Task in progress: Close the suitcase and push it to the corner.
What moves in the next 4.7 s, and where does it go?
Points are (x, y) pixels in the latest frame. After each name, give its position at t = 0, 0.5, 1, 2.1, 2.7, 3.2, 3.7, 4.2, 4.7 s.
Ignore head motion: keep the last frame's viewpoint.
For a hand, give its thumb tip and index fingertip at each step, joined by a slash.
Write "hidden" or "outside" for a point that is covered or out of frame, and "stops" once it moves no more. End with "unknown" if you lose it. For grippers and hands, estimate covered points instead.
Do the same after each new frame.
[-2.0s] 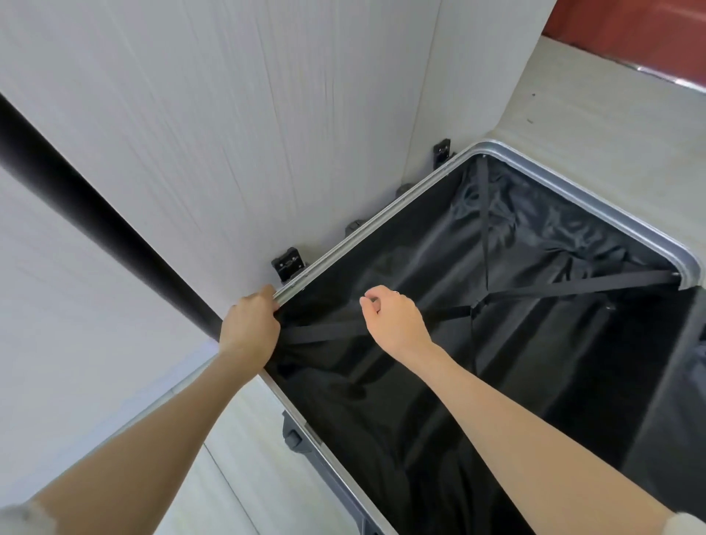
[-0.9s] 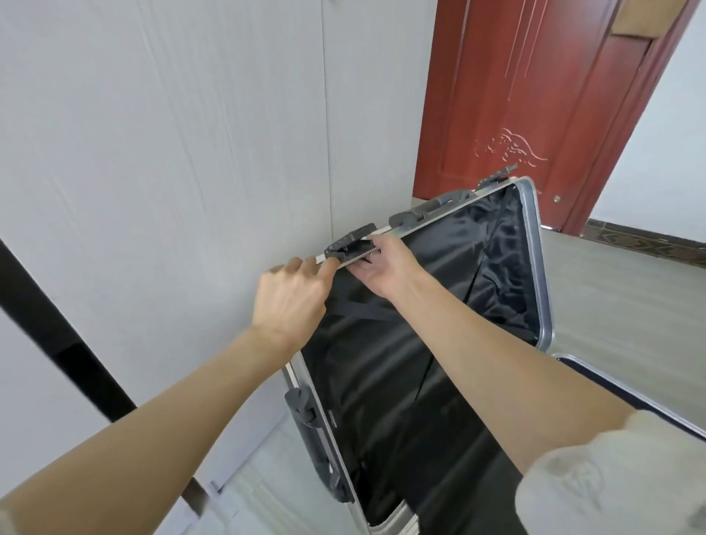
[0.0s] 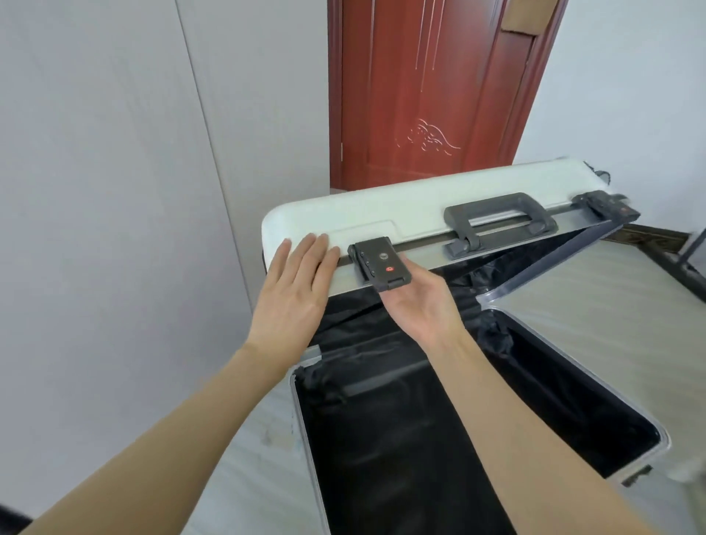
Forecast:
white ribbed hard-shell suitcase: (441, 342) (464, 369) (482, 405) (486, 436) (482, 418) (478, 424) (435, 395) (426, 375) (434, 394)
left hand: (296, 287)/(323, 246) (370, 358)/(365, 304) (384, 449)/(389, 394) (369, 514)/(392, 465) (400, 510)/(385, 454) (399, 496)/(379, 447) (366, 450)/(372, 395) (534, 429)/(529, 381) (540, 482)/(517, 449)
right hand: (389, 251)/(370, 245) (466, 309)/(456, 334) (492, 405)/(479, 417) outside outside outside (551, 516)/(545, 525) (549, 483)/(562, 492) outside

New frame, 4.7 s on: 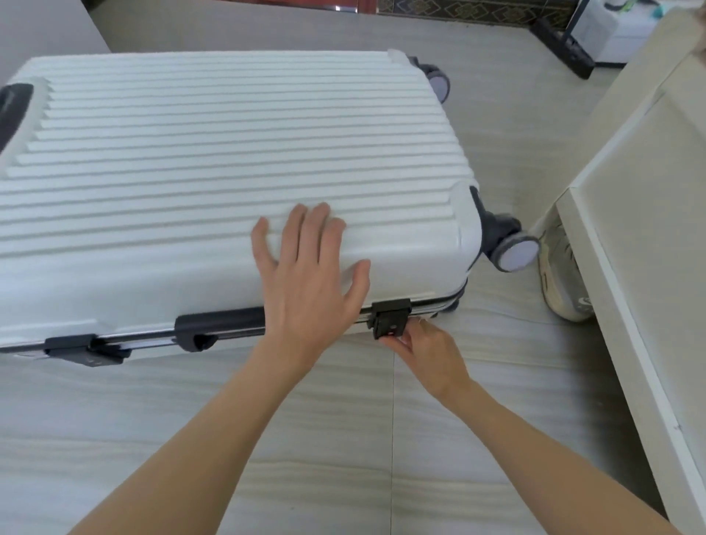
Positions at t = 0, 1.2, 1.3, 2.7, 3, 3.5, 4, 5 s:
white ribbed hard-shell suitcase: (226, 193) (182, 209) (200, 211) (224, 212) (231, 212) (236, 204) outside hidden
left hand: (358, 256)/(334, 229) (58, 272)/(69, 229) (27, 293)/(25, 240) (100, 319)/(123, 289) (115, 327)/(141, 336) (138, 347)/(127, 357) outside unknown
right hand: (379, 327)/(407, 349) (189, 243)/(217, 251) (120, 255)/(142, 226) (199, 195)/(233, 206) (102, 293)/(139, 203) (101, 287)/(149, 223) unknown

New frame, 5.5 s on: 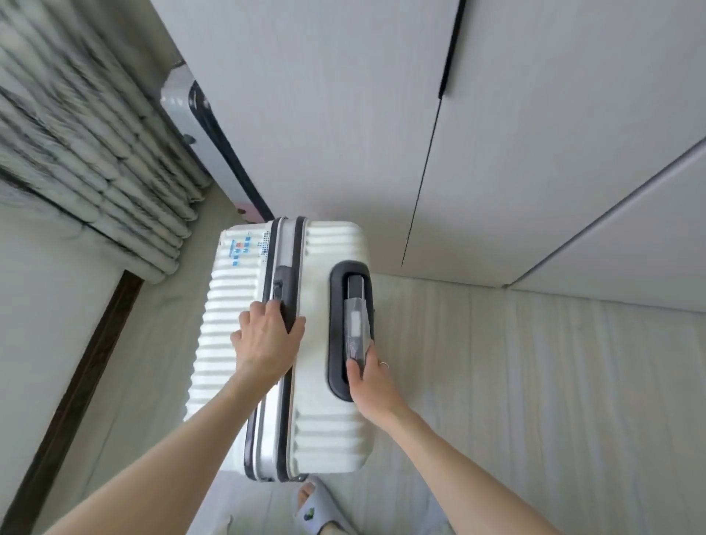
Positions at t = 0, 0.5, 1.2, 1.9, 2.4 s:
white ribbed hard-shell suitcase: (287, 347) (113, 310) (54, 186) (72, 95) (97, 55)
left hand: (297, 312)/(276, 310) (154, 292)/(129, 265) (91, 175)/(61, 151) (106, 84)/(86, 62) (130, 46)/(111, 28)
right hand: (351, 355)/(371, 336) (175, 314)/(210, 295) (100, 193)/(138, 185) (115, 104)/(148, 107) (138, 63)/(153, 69)

